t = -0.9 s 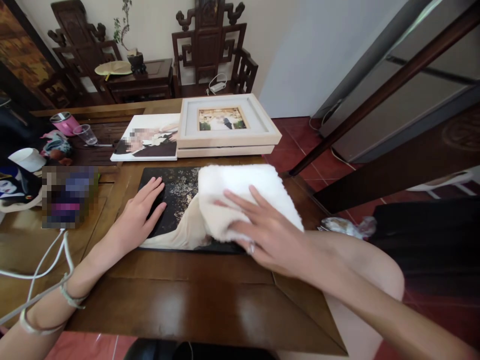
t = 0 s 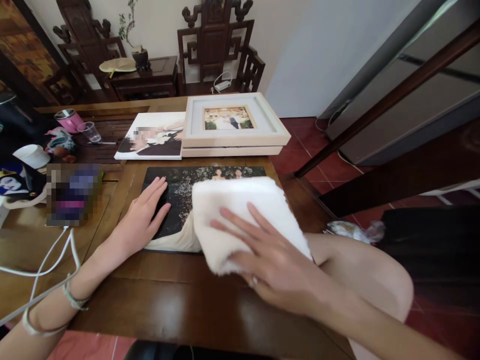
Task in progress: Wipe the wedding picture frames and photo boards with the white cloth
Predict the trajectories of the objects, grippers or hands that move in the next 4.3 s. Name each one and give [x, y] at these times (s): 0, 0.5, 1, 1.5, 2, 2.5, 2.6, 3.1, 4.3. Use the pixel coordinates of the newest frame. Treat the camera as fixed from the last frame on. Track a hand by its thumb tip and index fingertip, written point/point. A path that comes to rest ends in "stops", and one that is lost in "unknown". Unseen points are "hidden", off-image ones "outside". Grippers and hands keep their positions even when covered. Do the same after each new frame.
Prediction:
white fluffy cloth: [245, 222] [235, 186] [228, 244] [225, 174] [232, 220] [189, 205] [186, 222] [252, 185] [260, 219]
right hand: [243, 257]/[227, 263] [230, 212]/[214, 213] [226, 281]/[207, 286] [219, 198]/[203, 197] [234, 258]/[215, 263] [180, 241]/[164, 236] [178, 267]/[161, 265] [240, 202]/[238, 210] [257, 252]/[247, 262]

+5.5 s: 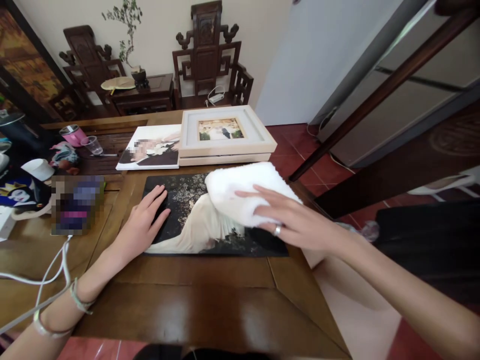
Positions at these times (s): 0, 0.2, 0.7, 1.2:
white fluffy cloth: [251, 194] [247, 174] [261, 255] [243, 177]
right hand: [260, 220]/[253, 228] [248, 195]/[242, 200] [284, 295]/[274, 308] [241, 200]/[239, 206]

